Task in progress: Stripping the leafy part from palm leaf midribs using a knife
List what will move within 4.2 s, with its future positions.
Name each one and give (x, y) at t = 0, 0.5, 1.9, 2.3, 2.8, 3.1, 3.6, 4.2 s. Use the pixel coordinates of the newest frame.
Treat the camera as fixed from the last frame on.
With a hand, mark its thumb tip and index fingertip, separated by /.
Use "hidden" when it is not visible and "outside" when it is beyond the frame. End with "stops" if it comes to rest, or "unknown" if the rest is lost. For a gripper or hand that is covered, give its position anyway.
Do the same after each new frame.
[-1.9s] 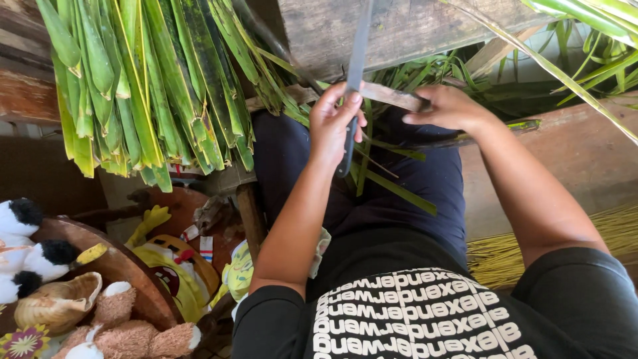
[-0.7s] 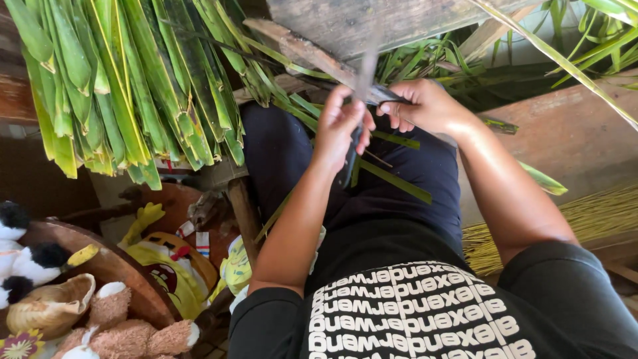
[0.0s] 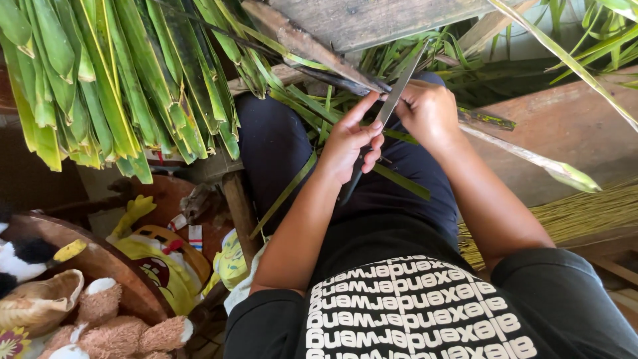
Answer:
knife with black handle: (380, 121) (375, 123) (366, 104) (359, 109) (355, 108) (358, 109) (349, 106) (331, 110)
brown palm leaflet with green base: (404, 100) (410, 108) (413, 118) (415, 126) (415, 122) (412, 119) (417, 117) (435, 101)
dry brown leaf strip: hidden hidden (331, 79) (340, 74) (357, 93) (371, 100) (385, 113) (381, 123)
left hand: (380, 125)/(375, 92) (376, 120)/(375, 96) (363, 114)/(359, 94) (356, 110)/(350, 90) (355, 110)/(347, 89) (359, 111)/(351, 91) (349, 108)/(339, 91) (333, 109)/(323, 94)
right hand: (396, 101)/(398, 108) (398, 113)/(395, 106) (403, 117)/(401, 124) (409, 120)/(404, 124) (395, 117)/(386, 106) (388, 125)/(384, 110) (396, 125)/(387, 111) (439, 105)/(426, 99)

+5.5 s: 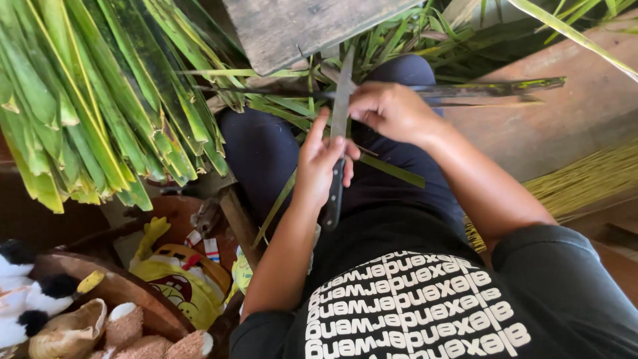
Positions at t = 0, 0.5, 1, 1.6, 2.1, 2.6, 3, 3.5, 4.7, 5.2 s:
knife with black handle: (339, 132) (309, 122) (335, 125) (322, 125) (344, 124) (368, 147) (364, 141) (356, 136) (352, 134) (355, 127)
brown palm leaflet with green base: (374, 102) (369, 122) (362, 123) (373, 117) (357, 113) (349, 108) (346, 107) (344, 111) (336, 111) (342, 110)
left hand: (340, 138)/(328, 109) (312, 126)/(305, 103) (336, 133)/(332, 110) (326, 136)/(307, 99) (341, 139)/(335, 108) (362, 157)/(358, 116) (359, 154)/(354, 116) (351, 141)/(354, 112) (347, 139)/(351, 106) (354, 139)/(346, 108)
right hand: (358, 115)/(349, 117) (378, 131)/(377, 126) (363, 138)/(358, 127) (376, 123)/(373, 131) (368, 134)/(373, 142) (380, 127)/(380, 136) (378, 122)/(379, 133) (377, 124)/(370, 117) stops

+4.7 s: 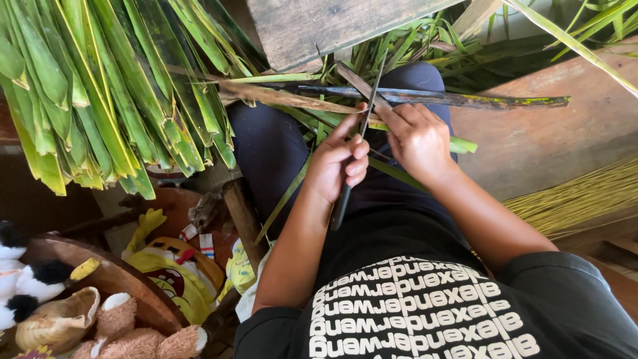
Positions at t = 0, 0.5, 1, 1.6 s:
knife with black handle: (363, 134) (365, 127) (362, 125) (326, 112)
left hand: (358, 138)/(364, 106) (364, 139)/(359, 107) (361, 135)/(352, 108) (328, 119)/(330, 110)
right hand: (389, 125)/(383, 112) (392, 127)/(384, 115) (392, 129)/(383, 119) (397, 135)/(379, 114)

